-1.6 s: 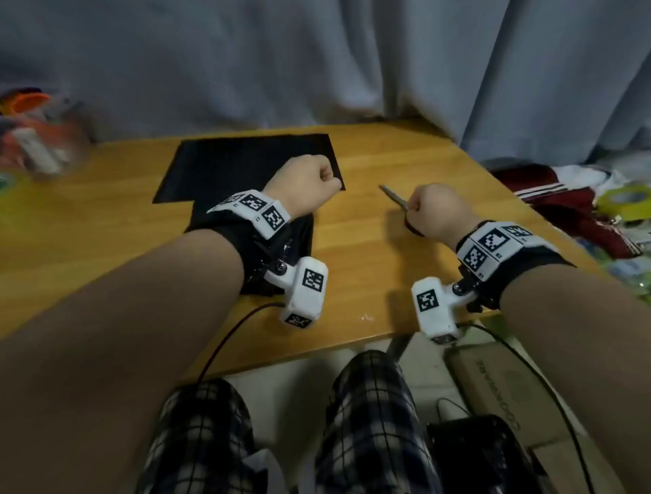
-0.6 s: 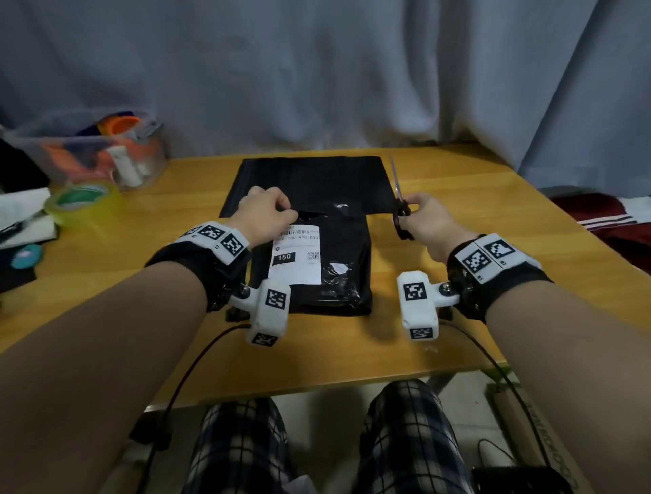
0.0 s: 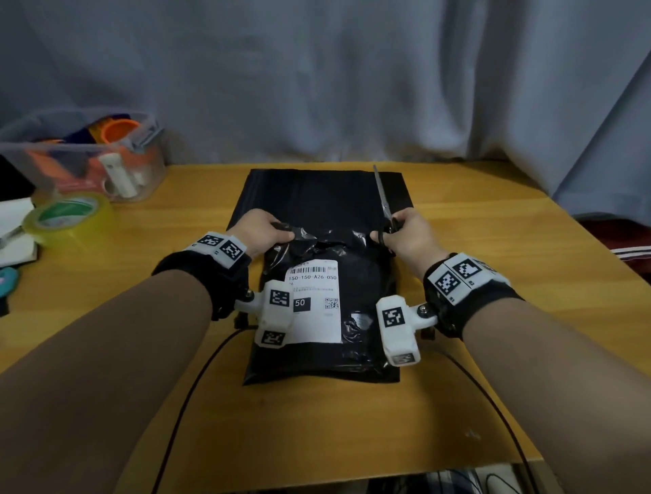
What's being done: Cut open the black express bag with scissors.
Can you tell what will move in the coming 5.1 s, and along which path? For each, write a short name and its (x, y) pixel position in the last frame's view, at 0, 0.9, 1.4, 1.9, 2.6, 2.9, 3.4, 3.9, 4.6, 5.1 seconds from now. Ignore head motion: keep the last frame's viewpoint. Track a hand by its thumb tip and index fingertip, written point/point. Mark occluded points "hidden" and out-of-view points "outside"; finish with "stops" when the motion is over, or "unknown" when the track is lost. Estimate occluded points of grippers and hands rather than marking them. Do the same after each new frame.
black-handled scissors: (388, 212) (502, 92) (486, 117) (462, 103) (426, 103) (451, 117) (500, 162) (491, 167) (475, 165) (461, 169)
black express bag with white label: (323, 301) (356, 184) (357, 230) (353, 233) (341, 249) (359, 253) (361, 245) (359, 246) (356, 242) (353, 243)
left hand: (293, 233)/(282, 230) (284, 103)/(287, 106) (312, 122)/(301, 119) (373, 131)/(365, 131) (353, 107)/(350, 110) (396, 142)/(388, 139) (396, 136)/(394, 136) (409, 144)/(396, 132) (401, 130)/(392, 134) (410, 130)/(398, 137)
right hand: (369, 232)/(387, 221) (456, 128)/(492, 89) (445, 158)/(472, 123) (430, 148)/(452, 103) (402, 160)/(411, 110) (436, 168)/(448, 128) (490, 218)/(487, 157) (492, 209)/(488, 154) (465, 210)/(481, 174) (456, 216)/(475, 163)

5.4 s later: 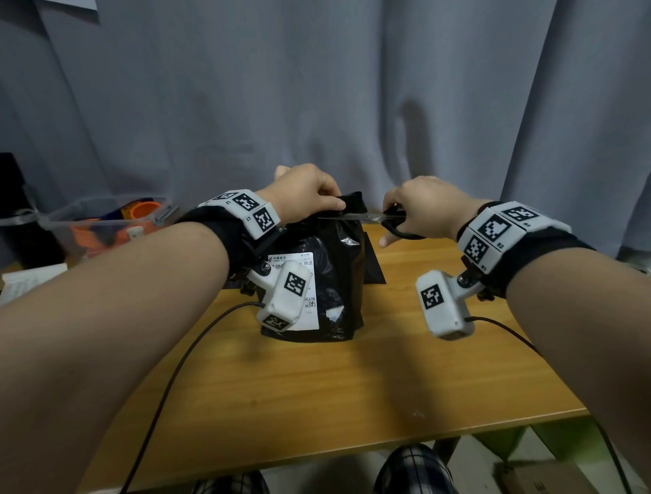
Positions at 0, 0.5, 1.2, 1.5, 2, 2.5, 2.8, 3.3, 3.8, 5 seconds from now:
black-handled scissors: (373, 217) (376, 219) (362, 218) (363, 221) (364, 222) (360, 218) (353, 219) (362, 218) (345, 225) (344, 220)
black express bag with white label: (315, 270) (315, 272) (317, 273) (318, 274) (316, 272) (330, 267) (325, 268) (333, 267) (324, 276) (328, 277)
left hand: (346, 196)/(340, 200) (319, 203)/(313, 206) (331, 198)/(327, 200) (329, 198)/(327, 201) (314, 207)/(306, 209) (338, 196)/(331, 199) (318, 201)/(308, 202) (324, 204)/(314, 206) (315, 207)/(301, 207) (309, 204)/(305, 206)
right hand: (374, 245)/(389, 216) (377, 246)/(394, 220) (361, 243)/(365, 214) (364, 241)/(369, 219) (364, 244)/(374, 220) (355, 242)/(366, 209) (356, 247)/(363, 219) (366, 245)/(371, 216) (350, 250)/(349, 219) (346, 249)/(354, 222)

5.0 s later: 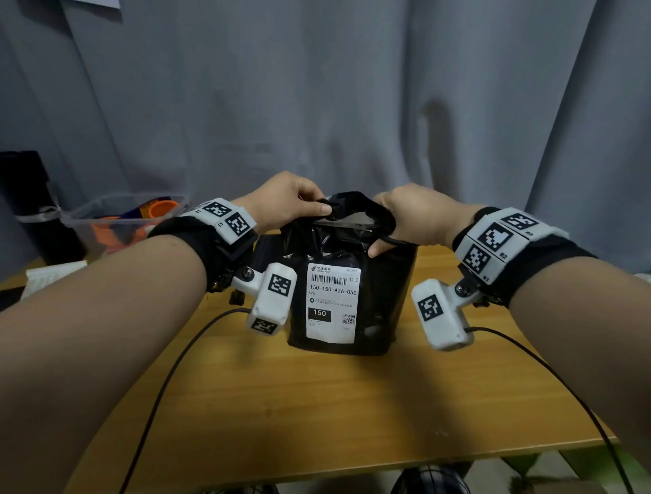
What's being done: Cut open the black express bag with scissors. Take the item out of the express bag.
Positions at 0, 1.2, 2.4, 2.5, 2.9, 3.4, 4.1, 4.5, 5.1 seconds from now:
black-handled scissors: (366, 226) (353, 226) (313, 239) (309, 241) (311, 238) (445, 268) (483, 310) (473, 322) (473, 322)
black express bag with white label: (346, 282) (341, 286) (331, 297) (331, 299) (333, 302) (333, 302) (333, 302) (336, 303) (318, 322)
black plastic strip: hidden hidden hidden hidden (258, 222) (395, 252) (452, 328) (436, 325) (436, 325)
left hand: (330, 208)/(325, 210) (306, 210)/(323, 215) (284, 231)/(288, 230) (281, 231)/(284, 230) (268, 202)/(270, 199) (394, 239)/(393, 236) (434, 309)/(427, 289) (385, 286)/(365, 263) (289, 307)/(308, 318)
right hand: (367, 256)/(376, 228) (354, 252)/(357, 225) (320, 268)/(327, 246) (319, 270)/(327, 248) (320, 268)/(327, 238) (441, 283)/(455, 257) (477, 315)/(482, 292) (440, 283)/(444, 289) (357, 298)/(360, 286)

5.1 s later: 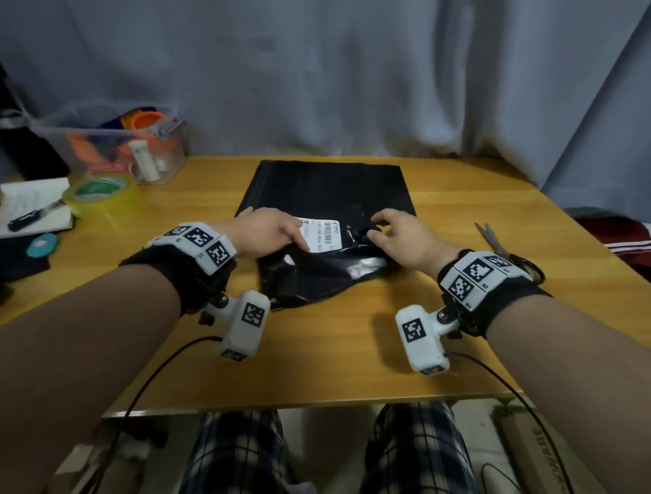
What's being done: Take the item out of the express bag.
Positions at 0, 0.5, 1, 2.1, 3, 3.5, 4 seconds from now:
black express bag with white label: (323, 255) (319, 259) (322, 264) (307, 257) (306, 258) (307, 253) (303, 263)
bunch of blue, white and yellow sachets: hidden hidden hidden (347, 245) (357, 243) (354, 220) (363, 247)
left hand: (292, 236)/(313, 249) (266, 225)/(257, 245) (291, 213)/(276, 195) (328, 237)/(308, 224) (327, 231)/(308, 226) (312, 234)/(295, 216) (319, 247)/(306, 227)
right hand: (368, 230)/(372, 218) (370, 241)/(376, 228) (372, 235)/(379, 218) (336, 248)/(356, 256) (343, 236)/(356, 220) (370, 219)/(356, 198) (350, 239)/(357, 224)

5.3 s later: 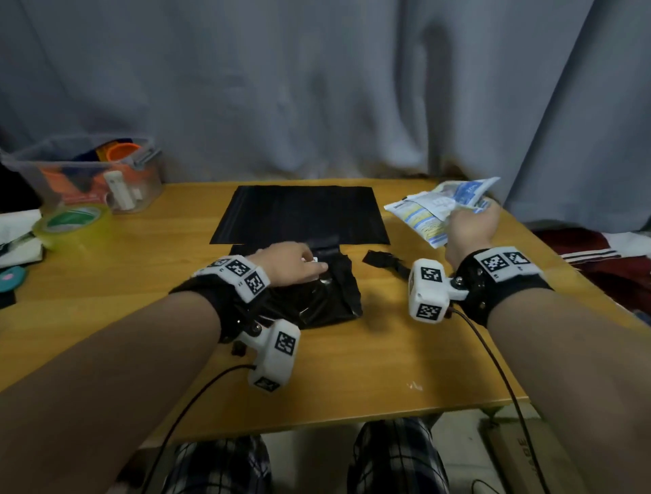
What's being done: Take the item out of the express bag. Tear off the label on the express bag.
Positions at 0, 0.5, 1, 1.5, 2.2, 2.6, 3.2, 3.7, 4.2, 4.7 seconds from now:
black express bag with white label: (300, 285) (305, 287) (296, 286) (315, 298) (335, 296) stops
bunch of blue, white and yellow sachets: (439, 208) (409, 225) (416, 227) stops
left hand: (329, 264)/(311, 266) (331, 238)/(330, 241) (284, 265)/(286, 245) (293, 302)/(258, 306) (298, 310)/(289, 262) (292, 290)/(285, 258) (292, 281)/(287, 257) stops
right hand: (456, 215)/(464, 196) (424, 222)/(461, 207) (319, 267)/(340, 246) (333, 254)/(330, 245) (344, 322)/(326, 272) (313, 252)/(308, 257) (310, 278)/(293, 265) (309, 279)/(295, 265) (309, 276)/(293, 266) (294, 268)/(293, 268)

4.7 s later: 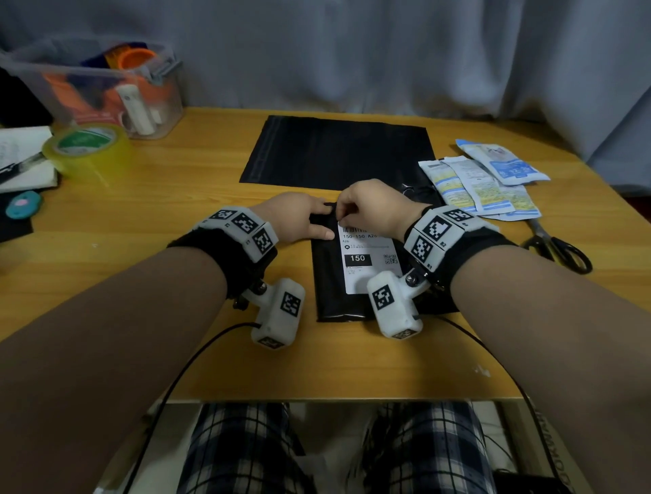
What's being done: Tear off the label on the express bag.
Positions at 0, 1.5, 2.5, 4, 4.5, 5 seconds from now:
black express bag with white label: (378, 258) (380, 259) (388, 264) (389, 260) (393, 261) (375, 244)
left hand: (333, 233)/(331, 204) (333, 228)/(343, 206) (342, 234)/(342, 219) (337, 243)/(343, 218) (341, 249)/(343, 221) (344, 270)/(324, 223)
right hand: (339, 219)/(337, 218) (346, 222)/(343, 220) (348, 238)/(343, 233) (348, 233)/(346, 235) (361, 232)/(344, 206) (328, 252)/(354, 246)

